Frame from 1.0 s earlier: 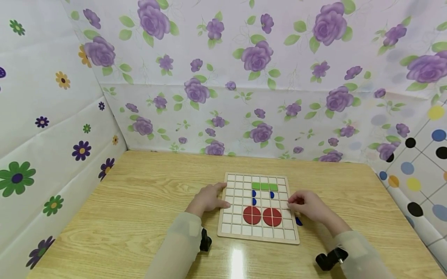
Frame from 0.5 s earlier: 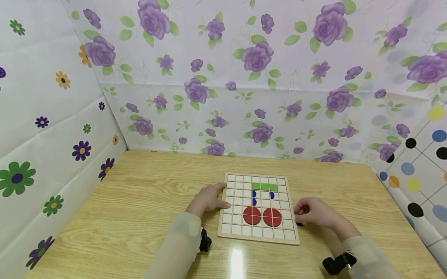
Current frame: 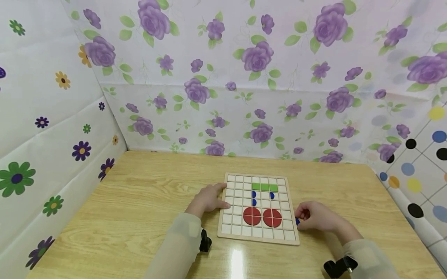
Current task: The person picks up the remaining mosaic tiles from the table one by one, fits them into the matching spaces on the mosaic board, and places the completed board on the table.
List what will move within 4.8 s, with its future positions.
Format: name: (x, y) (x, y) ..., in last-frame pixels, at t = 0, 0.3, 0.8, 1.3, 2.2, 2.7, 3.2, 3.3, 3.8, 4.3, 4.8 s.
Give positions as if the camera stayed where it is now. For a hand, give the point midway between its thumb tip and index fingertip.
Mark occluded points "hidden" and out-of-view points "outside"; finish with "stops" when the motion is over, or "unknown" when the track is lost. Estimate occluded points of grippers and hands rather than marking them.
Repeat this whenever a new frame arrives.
blue semicircle mosaic tile: (298, 222) (298, 221) (299, 216) (299, 213) (300, 209) (302, 211) (302, 205) (302, 204) (299, 201) (295, 203) (290, 202)
right hand: (293, 219) (292, 219) (292, 215) (291, 210) (294, 205) (295, 210) (294, 203) (294, 203) (292, 199) (289, 197) (284, 196)

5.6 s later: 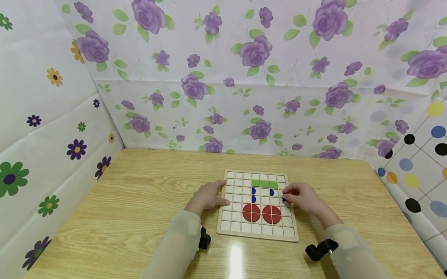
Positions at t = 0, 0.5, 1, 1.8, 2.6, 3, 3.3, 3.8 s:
blue semicircle mosaic tile: (285, 199) (281, 199) (279, 199) (276, 200) (274, 202) (273, 202) (271, 199) hidden
right hand: (279, 192) (277, 192) (275, 193) (272, 194) (269, 195) stops

